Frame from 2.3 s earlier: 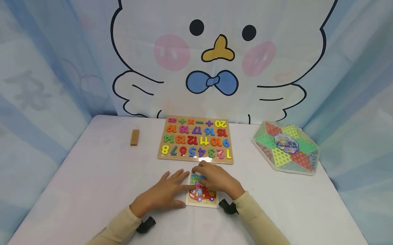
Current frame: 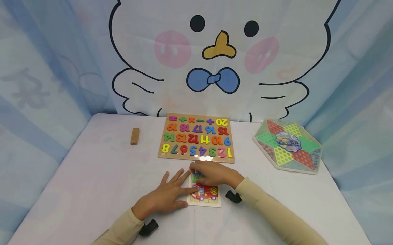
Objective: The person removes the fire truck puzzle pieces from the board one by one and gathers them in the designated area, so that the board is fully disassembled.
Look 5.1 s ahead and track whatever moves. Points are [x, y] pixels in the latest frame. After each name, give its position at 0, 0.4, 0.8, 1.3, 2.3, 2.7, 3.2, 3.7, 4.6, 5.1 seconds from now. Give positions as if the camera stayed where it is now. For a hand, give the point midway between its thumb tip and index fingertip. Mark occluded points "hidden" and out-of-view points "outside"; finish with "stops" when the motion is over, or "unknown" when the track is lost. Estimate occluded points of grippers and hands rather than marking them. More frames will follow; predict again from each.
green and blue corner jigsaw piece: [196, 178] [196, 178] [196, 178] [196, 178] [196, 176] [208, 174] [228, 176] [228, 175] [228, 176] hidden
right hand: [195, 178] [193, 177] [195, 179] [195, 178] [195, 177] [206, 174] [229, 175] [227, 173] [226, 174] [207, 177]

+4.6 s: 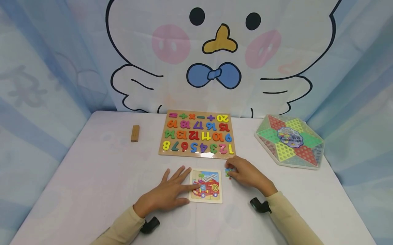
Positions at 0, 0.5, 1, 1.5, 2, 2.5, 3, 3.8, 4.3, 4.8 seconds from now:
blue edge jigsaw piece with tree: [206, 176] [206, 176] [206, 176] [204, 176] [206, 175] [206, 175] [206, 175] [241, 173] stops
right hand: [227, 171] [208, 174] [203, 178] [203, 176] [204, 175] [204, 175] [203, 175] [240, 172] stops

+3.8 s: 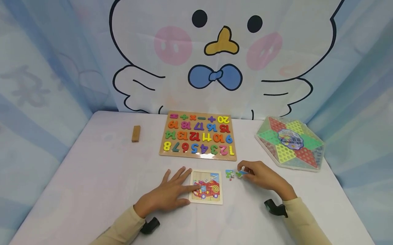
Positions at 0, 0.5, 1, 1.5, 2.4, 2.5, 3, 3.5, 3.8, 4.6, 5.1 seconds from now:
right hand: [241, 173] [240, 173] [240, 173] [240, 173] [214, 175] stops

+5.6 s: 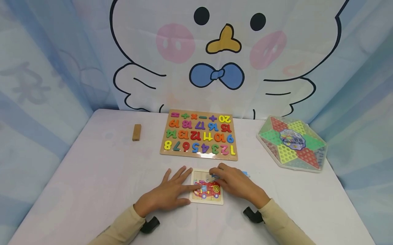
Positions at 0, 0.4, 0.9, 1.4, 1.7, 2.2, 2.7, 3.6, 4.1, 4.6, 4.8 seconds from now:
blue corner jigsaw piece with ladder: [215, 177] [241, 167] [256, 176] stops
right hand: [213, 178] [238, 167] [256, 176] [253, 173] [253, 173] [252, 174] [252, 174] [200, 180] [197, 182] stops

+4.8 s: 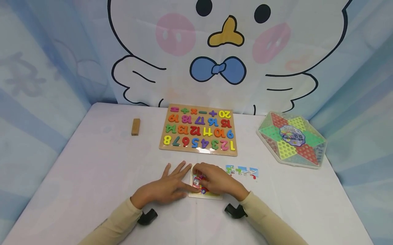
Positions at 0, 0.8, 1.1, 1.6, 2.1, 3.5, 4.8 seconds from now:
jigsaw piece with truck windshield: [197, 180] [199, 176] [211, 168] [235, 172] [232, 180] [232, 179] hidden
right hand: [197, 178] [197, 177] [210, 166] [235, 172] [231, 180] [232, 178] [207, 173]

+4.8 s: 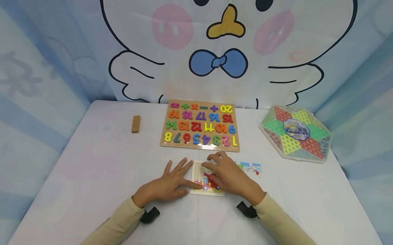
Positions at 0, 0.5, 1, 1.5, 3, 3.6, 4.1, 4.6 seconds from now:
red center jigsaw piece: [208, 178] [208, 178] [208, 178] [208, 176] [209, 175] [215, 168] [250, 162] [247, 176]
right hand: [209, 170] [208, 175] [209, 175] [208, 175] [207, 174] [213, 167] [248, 160] [246, 175]

